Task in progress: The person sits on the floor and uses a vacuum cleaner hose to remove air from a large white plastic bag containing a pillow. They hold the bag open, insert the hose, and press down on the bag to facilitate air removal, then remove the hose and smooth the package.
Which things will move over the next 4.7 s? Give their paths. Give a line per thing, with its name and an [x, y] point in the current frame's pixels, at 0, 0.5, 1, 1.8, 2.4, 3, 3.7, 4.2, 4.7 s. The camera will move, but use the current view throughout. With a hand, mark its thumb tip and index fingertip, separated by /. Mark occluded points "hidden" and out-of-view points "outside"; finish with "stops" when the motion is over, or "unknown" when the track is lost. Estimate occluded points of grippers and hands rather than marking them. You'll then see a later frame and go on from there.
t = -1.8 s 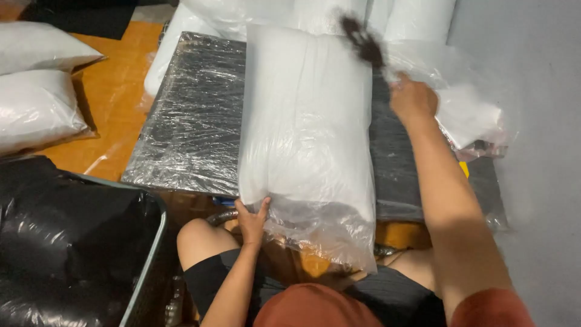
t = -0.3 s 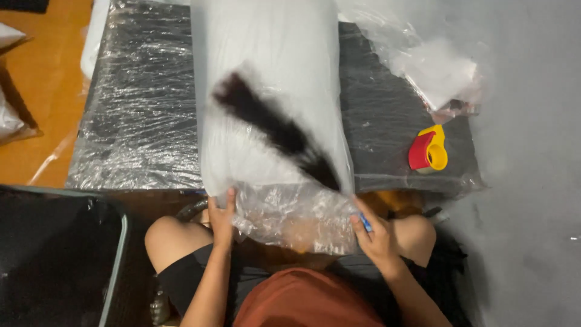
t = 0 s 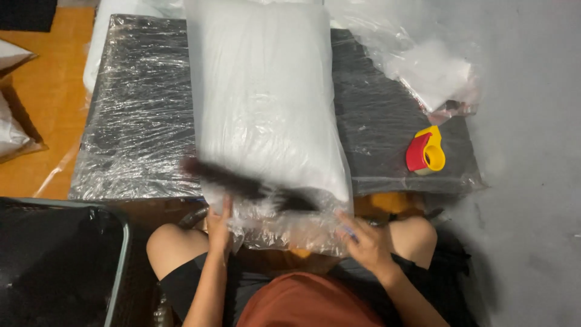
white pillow in clear plastic bag: [268, 114] [270, 121] [269, 108] [298, 128] [298, 135] [302, 132] [295, 138] [299, 138] [301, 141]
feather duster with blue handle: [271, 195] [378, 130] [384, 133] stops
left hand: [231, 195]/[225, 200] [225, 191]/[225, 191] [237, 172]/[215, 151] [330, 261]/[330, 226] [281, 241]/[266, 212] [317, 219]/[326, 205] [233, 209]/[210, 201] [238, 222]/[218, 214] [210, 219]/[206, 209]
right hand: [339, 232]/[335, 213] [381, 175]/[400, 161] [305, 190]/[322, 174] [372, 214]/[360, 206] [369, 205]/[365, 201] [333, 232]/[356, 220] [348, 215]/[358, 206] [372, 214]/[374, 203] [367, 215]/[372, 209]

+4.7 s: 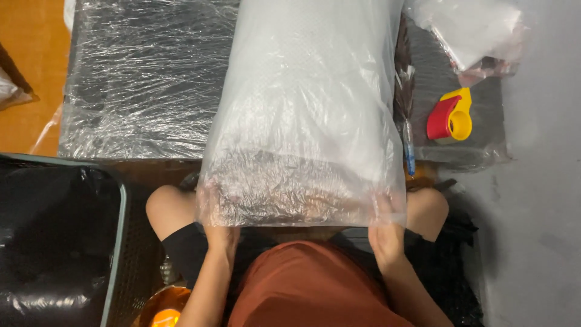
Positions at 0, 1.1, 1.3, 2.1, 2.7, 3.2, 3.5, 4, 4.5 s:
left hand: [207, 184]/[203, 174] [204, 184]/[204, 177] [203, 186]/[203, 176] [235, 208]/[225, 198] [314, 202]/[316, 198] [333, 187]/[342, 190] [329, 199]/[341, 195] [310, 195]/[321, 186] [297, 193]/[312, 186]
right hand: [378, 187]/[385, 180] [368, 200]/[367, 187] [372, 189]/[369, 175] [409, 190]/[412, 178] [381, 201]/[392, 193] [380, 194]/[388, 198] [379, 198]/[382, 187] [386, 203]/[389, 197] [392, 218]/[381, 194]

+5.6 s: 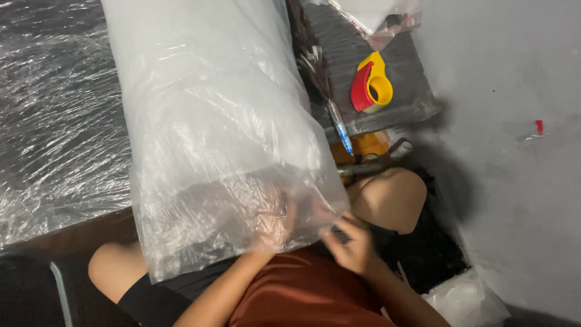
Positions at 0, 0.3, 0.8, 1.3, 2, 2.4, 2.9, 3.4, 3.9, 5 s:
white pillow in clear plastic bag: [218, 118] [221, 120] [229, 121] [224, 122] [227, 123] [225, 123] [229, 122] [225, 123] stops
vacuum hose with grey nozzle: [374, 164] [374, 164] [380, 161] [379, 161] [295, 200] [293, 185] [296, 180] [300, 185] [301, 188] [300, 191]
left hand: [261, 220]/[269, 210] [248, 224]/[258, 211] [252, 242]/[268, 225] [270, 203]/[290, 190] [274, 189]/[278, 179] [282, 194]/[273, 183] [297, 211]/[291, 201] [288, 211]/[294, 219] [306, 217]/[309, 217] [311, 211]/[300, 208]
right hand: [326, 234]/[324, 215] [432, 150]/[443, 149] [398, 148]/[408, 143] [392, 148]/[409, 134] [296, 214]/[305, 184] [295, 192]/[307, 168] [303, 190]/[309, 170] [302, 191]/[311, 168] [300, 199]/[310, 181] [304, 199]/[312, 188]

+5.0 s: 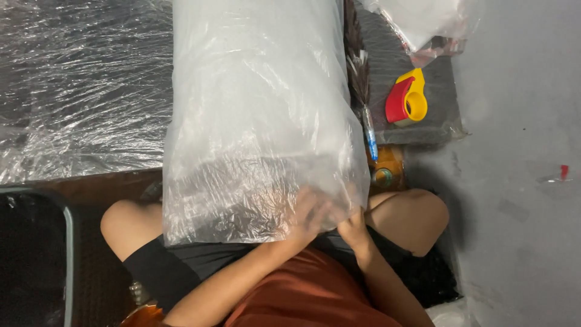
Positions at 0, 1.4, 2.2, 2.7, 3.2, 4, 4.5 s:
white pillow in clear plastic bag: [261, 104] [263, 104] [262, 105] [260, 99] [261, 102] [259, 93] [261, 94]
vacuum hose with grey nozzle: [327, 186] [314, 191] [310, 216] [309, 221] [303, 226] [300, 229] [306, 223]
left hand: [329, 209]/[320, 203] [320, 219]/[311, 205] [310, 190]/[310, 190] [303, 193]/[310, 184] [321, 183]/[314, 174] [317, 171]/[298, 164] [314, 191]/[300, 198]
right hand: [327, 195]/[335, 186] [308, 168]/[321, 165] [390, 191]/[377, 204] [328, 173]/[325, 172] [318, 193]/[315, 188] [303, 172]/[293, 177] [296, 177]/[302, 168]

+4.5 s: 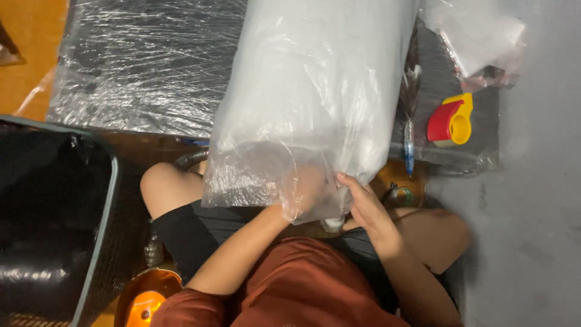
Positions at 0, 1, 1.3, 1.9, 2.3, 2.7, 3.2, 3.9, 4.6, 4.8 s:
white pillow in clear plastic bag: [313, 86] [315, 81] [318, 82] [318, 68] stops
left hand: [341, 190]/[326, 194] [332, 200]/[320, 193] [313, 229]/[302, 210] [290, 168]/[297, 152] [298, 171]/[302, 151] [309, 167]/[310, 160] [309, 181]/[307, 160] [302, 206]/[278, 178] [262, 186]/[257, 182] [261, 181]/[248, 173]
right hand: [335, 170]/[338, 164] [329, 186]/[338, 170] [326, 183]/[339, 169] [322, 174]/[332, 165] [315, 179]/[326, 166] [313, 177]/[325, 167] [311, 176]/[325, 160] [314, 180]/[328, 164] stops

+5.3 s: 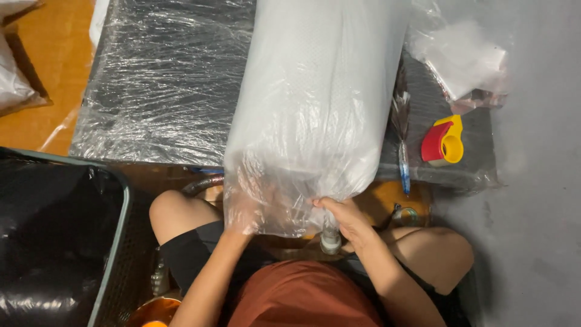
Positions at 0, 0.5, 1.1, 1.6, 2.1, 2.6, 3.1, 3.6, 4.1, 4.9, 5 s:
white pillow in clear plastic bag: [315, 95] [319, 93] [321, 96] [319, 96] [320, 91] [321, 89] [321, 87] [323, 85] [323, 79] stops
vacuum hose with grey nozzle: [330, 236] [331, 236] [329, 237] [328, 237] [326, 239] [322, 239] [322, 237] [315, 237] [313, 232] [314, 230] [317, 229]
left hand: [268, 194]/[264, 183] [199, 204]/[193, 204] [263, 186]/[264, 187] [264, 177]/[264, 178] [291, 196]/[287, 193] [288, 197]/[288, 187] [301, 180]/[294, 176] [305, 193]/[299, 199] [302, 199]/[286, 193] [274, 178]/[258, 178] [265, 164]/[245, 154]
right hand: [313, 206]/[326, 190] [315, 203]/[317, 196] [312, 200]/[323, 188] [311, 201]/[324, 189] [307, 200]/[319, 188] [300, 187]/[318, 179] [296, 196]/[316, 182] [287, 188]/[311, 177] [282, 183]/[296, 177] [289, 185]/[296, 187] [289, 191]/[293, 191]

